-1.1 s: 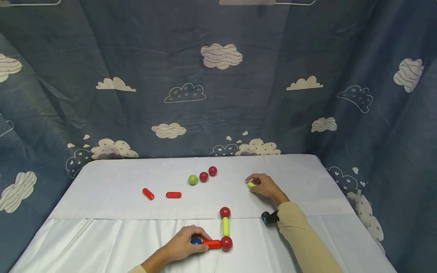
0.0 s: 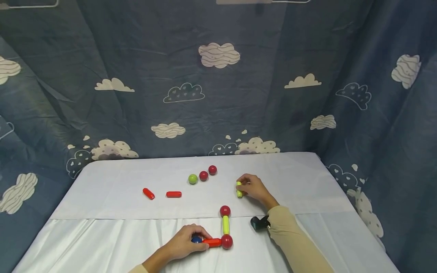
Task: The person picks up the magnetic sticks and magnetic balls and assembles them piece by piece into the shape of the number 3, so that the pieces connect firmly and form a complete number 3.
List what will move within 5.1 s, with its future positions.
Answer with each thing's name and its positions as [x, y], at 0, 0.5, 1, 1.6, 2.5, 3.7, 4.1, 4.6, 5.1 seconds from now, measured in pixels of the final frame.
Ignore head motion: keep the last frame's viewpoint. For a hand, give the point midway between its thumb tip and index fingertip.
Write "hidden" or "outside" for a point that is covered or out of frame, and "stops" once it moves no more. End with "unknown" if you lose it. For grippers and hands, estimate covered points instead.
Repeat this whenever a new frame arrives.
yellow magnetic stick: [239, 190] [229, 193] [224, 196] stops
red magnetic ball: [212, 170] [212, 170] [212, 170] [212, 170] [212, 170] [204, 166] [212, 167] [219, 171] [223, 182]
right hand: [243, 184] [233, 188] [228, 191] [227, 192] [231, 181] [211, 168] [215, 169] [222, 171] [226, 178]

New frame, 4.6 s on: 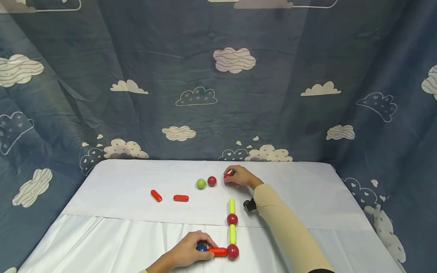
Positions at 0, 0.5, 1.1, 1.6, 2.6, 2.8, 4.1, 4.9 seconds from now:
red magnetic ball: [227, 177] [232, 189] [232, 194] stops
right hand: [231, 177] [234, 185] [235, 190] [234, 192] [235, 192] [238, 192] [238, 206] [238, 205]

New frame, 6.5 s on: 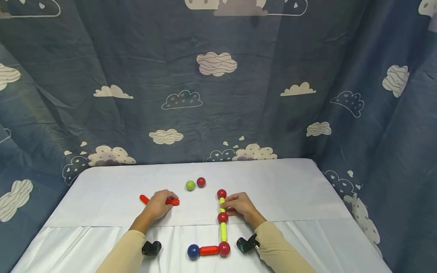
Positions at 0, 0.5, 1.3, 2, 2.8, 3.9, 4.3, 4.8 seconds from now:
red magnetic stick: [172, 202] [178, 200] [201, 195] [207, 194] stops
left hand: [182, 202] [187, 202] [209, 197] [215, 196] [217, 196] [195, 183] [196, 184] [199, 186]

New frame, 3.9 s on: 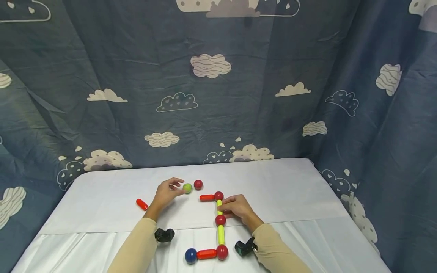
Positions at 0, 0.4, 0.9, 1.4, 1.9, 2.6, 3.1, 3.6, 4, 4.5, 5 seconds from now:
green magnetic ball: [187, 188] [187, 188] [186, 189] [184, 190] [182, 190] [181, 195] [188, 199] [193, 198] stops
left hand: [192, 185] [193, 186] [196, 189] [194, 189] [192, 189] [192, 193] [198, 198] [202, 197] [204, 198] [201, 197] [164, 193]

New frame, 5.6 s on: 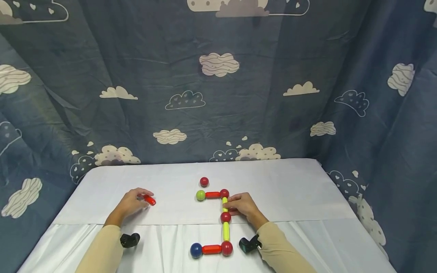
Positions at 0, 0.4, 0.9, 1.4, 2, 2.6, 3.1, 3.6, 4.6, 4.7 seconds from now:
red magnetic stick: [150, 199] [150, 200] [153, 200] [161, 202] [175, 207] [196, 213] [204, 217] [208, 217] [213, 218] [213, 218]
left hand: [158, 200] [158, 202] [162, 201] [171, 204] [185, 208] [205, 215] [212, 217] [216, 218] [220, 219] [220, 219]

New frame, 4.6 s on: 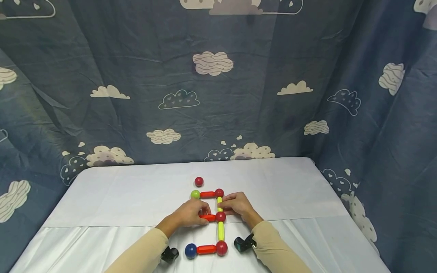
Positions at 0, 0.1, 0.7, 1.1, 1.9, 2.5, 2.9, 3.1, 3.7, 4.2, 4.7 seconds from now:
red magnetic ball: [199, 182] [199, 182] [199, 182] [199, 182] [195, 181] [183, 182] [179, 194] [184, 202] [190, 215] [194, 218] [194, 218]
left hand: [215, 218] [215, 219] [204, 189] [204, 180] [203, 180] [191, 181] [188, 192] [192, 200] [199, 215] [202, 218] [202, 218]

